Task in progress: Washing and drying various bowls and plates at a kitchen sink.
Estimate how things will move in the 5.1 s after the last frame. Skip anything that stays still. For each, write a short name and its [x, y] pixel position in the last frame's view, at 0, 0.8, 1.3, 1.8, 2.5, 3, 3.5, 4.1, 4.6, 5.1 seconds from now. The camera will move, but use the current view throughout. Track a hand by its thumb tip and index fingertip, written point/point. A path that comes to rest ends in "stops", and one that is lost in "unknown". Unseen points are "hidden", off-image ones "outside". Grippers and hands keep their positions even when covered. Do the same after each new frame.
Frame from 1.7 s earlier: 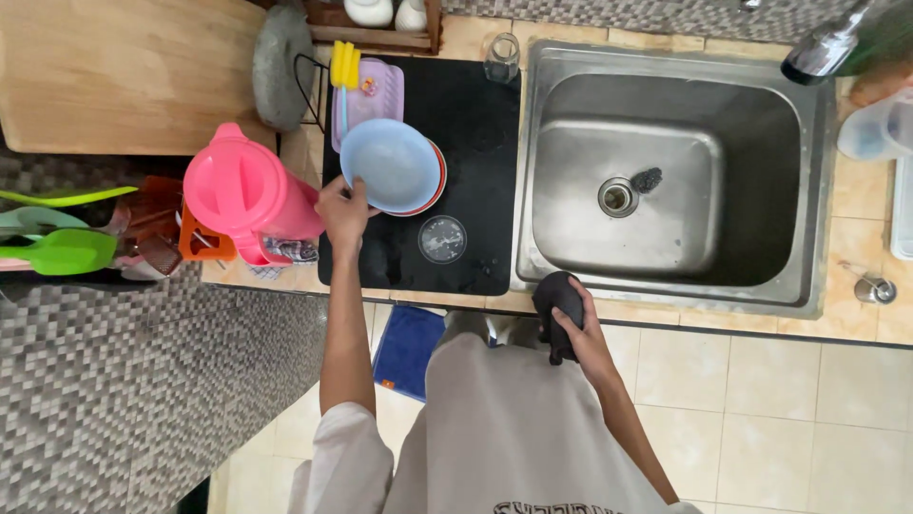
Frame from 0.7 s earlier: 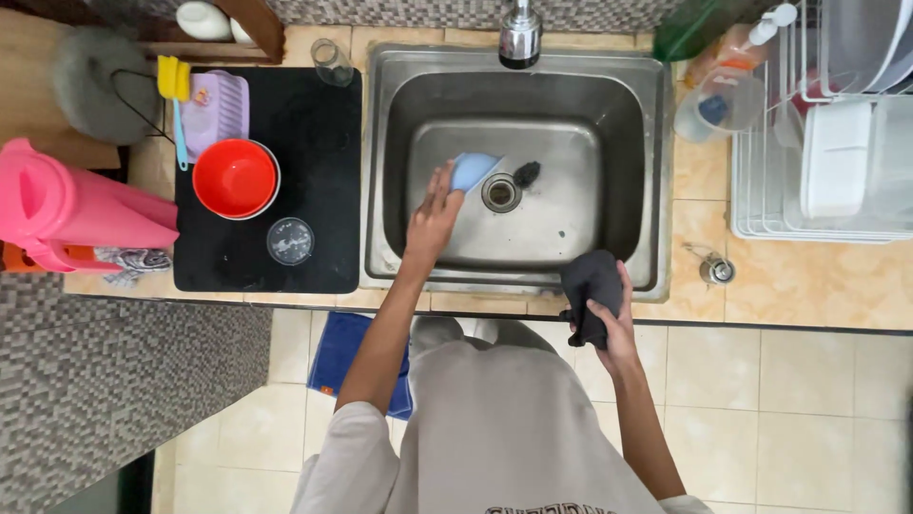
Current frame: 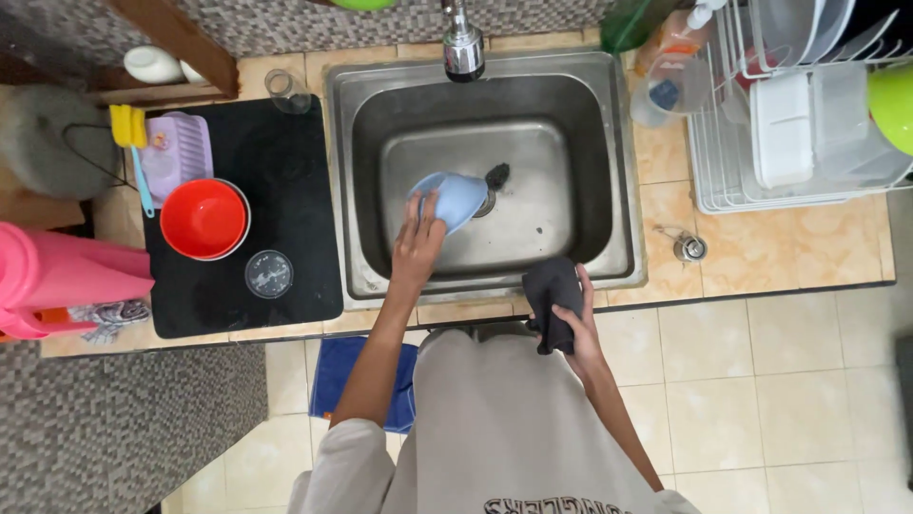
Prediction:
light blue plastic bowl: [449, 201] [429, 202] [468, 252] [449, 257] [454, 256] [524, 257] [550, 262] [584, 262] [554, 259] [492, 249]
dark gray cloth: [552, 300] [551, 298] [452, 252] [459, 248] [439, 268] [520, 276] [551, 280] [566, 270] [555, 254] [476, 264]
left hand: [433, 219]/[431, 227] [401, 211]/[390, 182] [431, 253]/[433, 242] [409, 256]/[413, 249] [414, 253]/[418, 245] [490, 248]/[491, 235] [510, 258]/[512, 253] [544, 261]/[545, 259] [519, 258]/[516, 246] [447, 245]/[454, 247]
right hand: [555, 310]/[581, 265] [568, 304]/[576, 267] [462, 276]/[463, 224] [471, 258]/[455, 244] [455, 287]/[432, 258] [515, 298]/[516, 272] [562, 300]/[547, 277] [553, 268]/[549, 256] [556, 276]/[552, 255] [485, 274]/[479, 256]

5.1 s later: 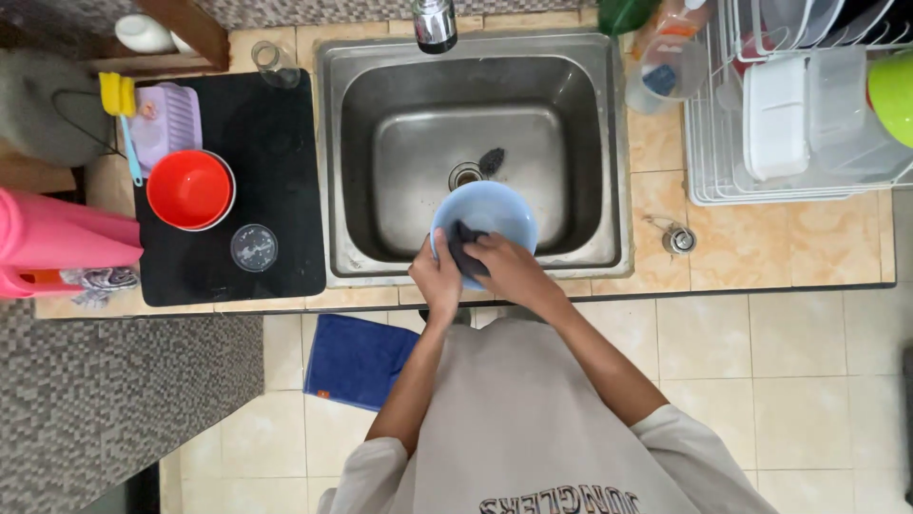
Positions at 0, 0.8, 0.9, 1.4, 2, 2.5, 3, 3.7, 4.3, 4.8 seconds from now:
light blue plastic bowl: [484, 234] [463, 238] [478, 231] [477, 227] [549, 239] [541, 245] [521, 262] [491, 244] [483, 259] [490, 266]
dark gray cloth: [466, 250] [491, 203] [462, 215] [544, 203] [579, 283] [611, 245] [511, 246] [507, 256] [479, 212] [500, 210]
left hand: [437, 230]/[444, 231] [422, 230]/[432, 238] [429, 228]/[439, 241] [435, 228]/[441, 233] [557, 284]/[531, 246] [489, 249]/[512, 236] [484, 261]/[496, 246] [434, 241]/[468, 225] [441, 238]/[467, 235] [436, 246]/[465, 239]
right hand: [475, 260]/[470, 241] [484, 228]/[490, 192] [466, 241]/[459, 202] [557, 240]/[533, 219] [584, 221]/[557, 221] [595, 244]/[605, 226] [541, 265]/[508, 247] [533, 275]/[503, 263] [486, 239]/[471, 214] [506, 220]/[499, 202]

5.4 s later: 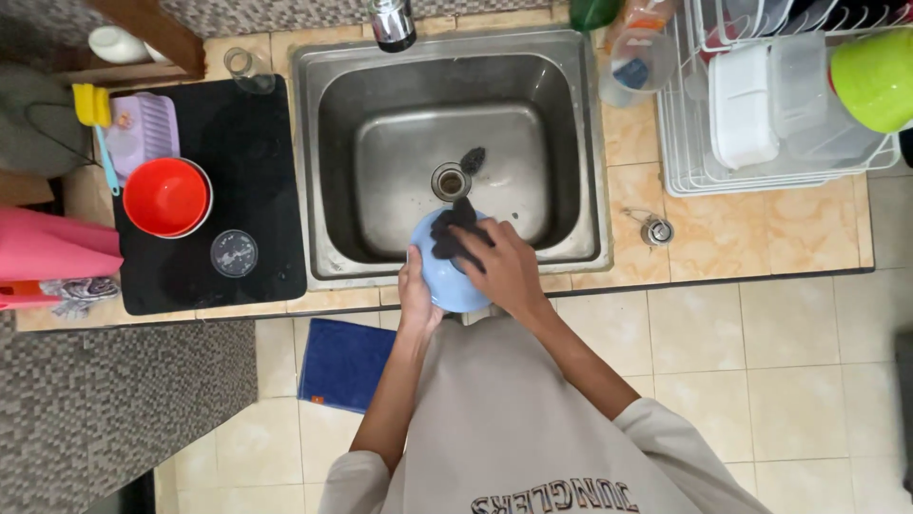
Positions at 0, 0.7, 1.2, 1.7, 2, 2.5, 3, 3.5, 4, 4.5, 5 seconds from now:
light blue plastic bowl: [456, 261] [466, 254] [466, 252] [481, 252] [491, 272] [471, 250] [465, 241] [476, 254] [495, 258] [484, 268] [433, 421]
dark gray cloth: [456, 236] [511, 228] [465, 265] [529, 228] [501, 223] [492, 268] [522, 288] [516, 310] [531, 315] [545, 306] [438, 396]
left hand: [411, 248]/[438, 241] [419, 246]/[442, 234] [412, 249]/[440, 237] [440, 247]/[464, 242] [453, 250]/[476, 249] [407, 247]/[444, 230] [474, 289]/[477, 274] [466, 299]/[475, 286] [466, 311]/[418, 259] [431, 287]/[446, 267] [420, 478]/[422, 436]
right hand: [461, 259]/[451, 229] [507, 254]/[507, 221] [487, 293]/[456, 292] [527, 227]/[528, 207] [488, 264]/[483, 238] [512, 292]/[483, 295] [532, 236]/[502, 240] [515, 266]/[506, 263] [530, 266]/[519, 267] [522, 254]/[514, 247] [440, 406]/[412, 386]

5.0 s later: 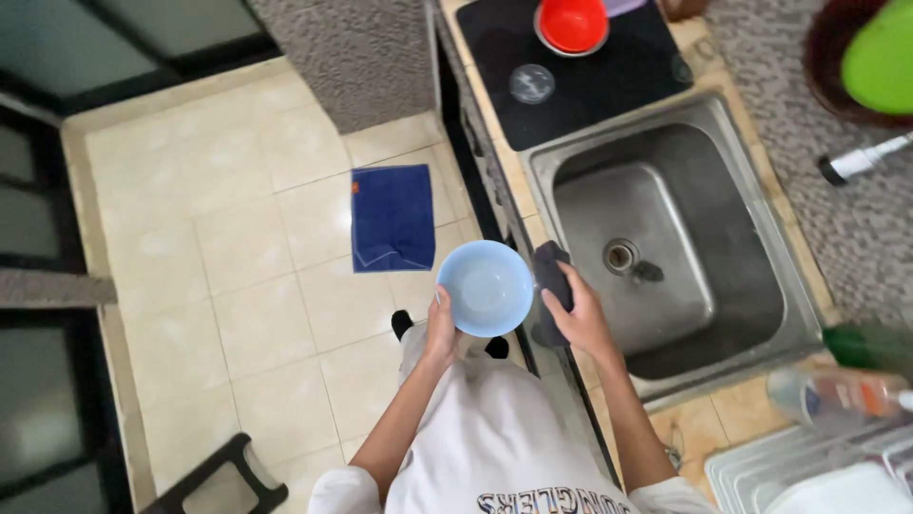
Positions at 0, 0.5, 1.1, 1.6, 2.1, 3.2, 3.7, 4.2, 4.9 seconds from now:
light blue plastic bowl: [485, 288] [306, 384] [177, 433] [48, 438] [64, 488] outside outside outside outside
dark gray cloth: [552, 288] [283, 386] [143, 444] outside [28, 487] outside outside outside [20, 451]
left hand: [438, 285]/[458, 281] [268, 399]/[293, 378] [159, 470]/[187, 435] [62, 482]/[87, 447] outside/[94, 503] outside outside outside outside
right hand: [545, 291]/[554, 263] [293, 405]/[265, 383] [163, 450]/[115, 447] [25, 456]/outside [38, 486]/[10, 508] outside outside outside outside

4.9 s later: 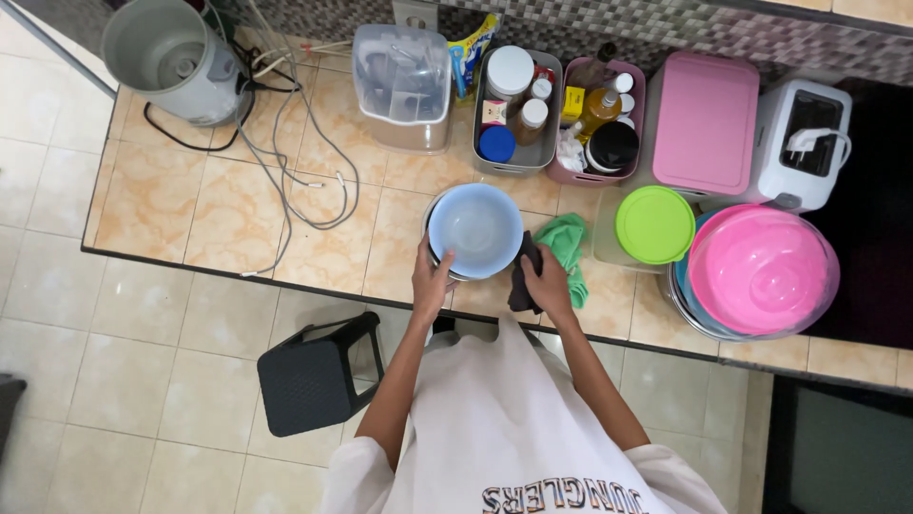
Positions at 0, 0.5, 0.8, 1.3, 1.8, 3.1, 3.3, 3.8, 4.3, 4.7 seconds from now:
light blue plastic bowl: [475, 230] [494, 248] [537, 269] [537, 269] hidden hidden hidden hidden hidden hidden
dark gray cloth: [525, 274] [545, 291] [612, 374] outside outside outside outside outside outside outside
left hand: [452, 252]/[430, 231] [468, 275]/[440, 258] [543, 345]/[552, 348] outside outside outside outside outside outside outside
right hand: [523, 257]/[534, 244] [546, 275]/[555, 264] [616, 364]/[626, 350] outside outside outside outside outside outside outside

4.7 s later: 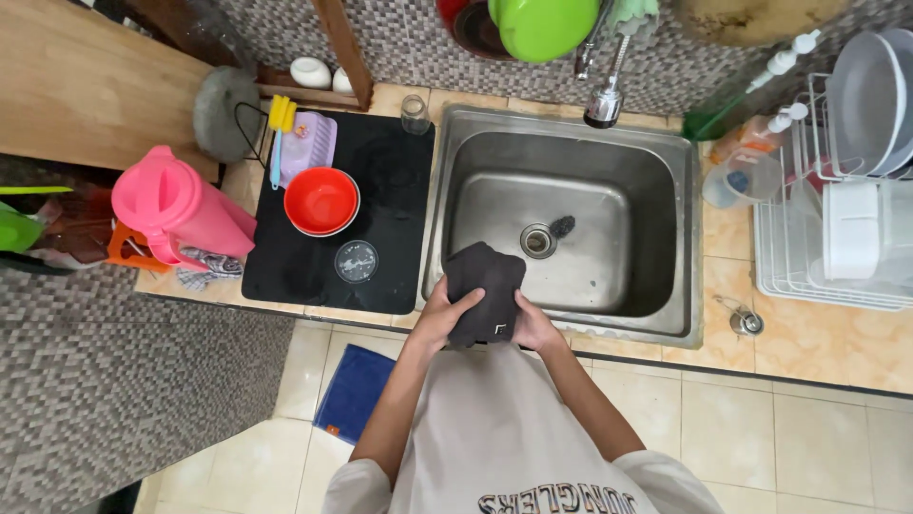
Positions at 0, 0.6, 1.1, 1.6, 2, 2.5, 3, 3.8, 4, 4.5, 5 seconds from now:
dark gray cloth: [484, 293] [478, 281] [495, 323] [469, 267] [490, 283] [497, 283] [497, 284] [579, 328] [590, 315] [564, 304] [564, 313]
red plastic bowl: [321, 200] [321, 200] [321, 200] [321, 200] [321, 200] [321, 200] [307, 200] [496, 239] [522, 259] [568, 286] [594, 287]
left hand: [481, 291]/[475, 268] [466, 293]/[457, 269] [444, 337]/[476, 318] [481, 285]/[464, 275] [452, 272]/[455, 271] [299, 210]/[286, 221] [286, 213]/[290, 220] [476, 259]/[493, 221] [490, 247]/[486, 229] [530, 276]/[531, 260] [558, 288]/[560, 269]
right hand: [518, 288]/[491, 290] [503, 282]/[499, 267] [523, 300]/[529, 305] [514, 274]/[510, 259] [500, 267]/[495, 258] [500, 274]/[504, 258] [502, 275]/[504, 260] [594, 329]/[594, 310] [591, 318]/[609, 294] [575, 311]/[545, 305] [553, 300]/[543, 308]

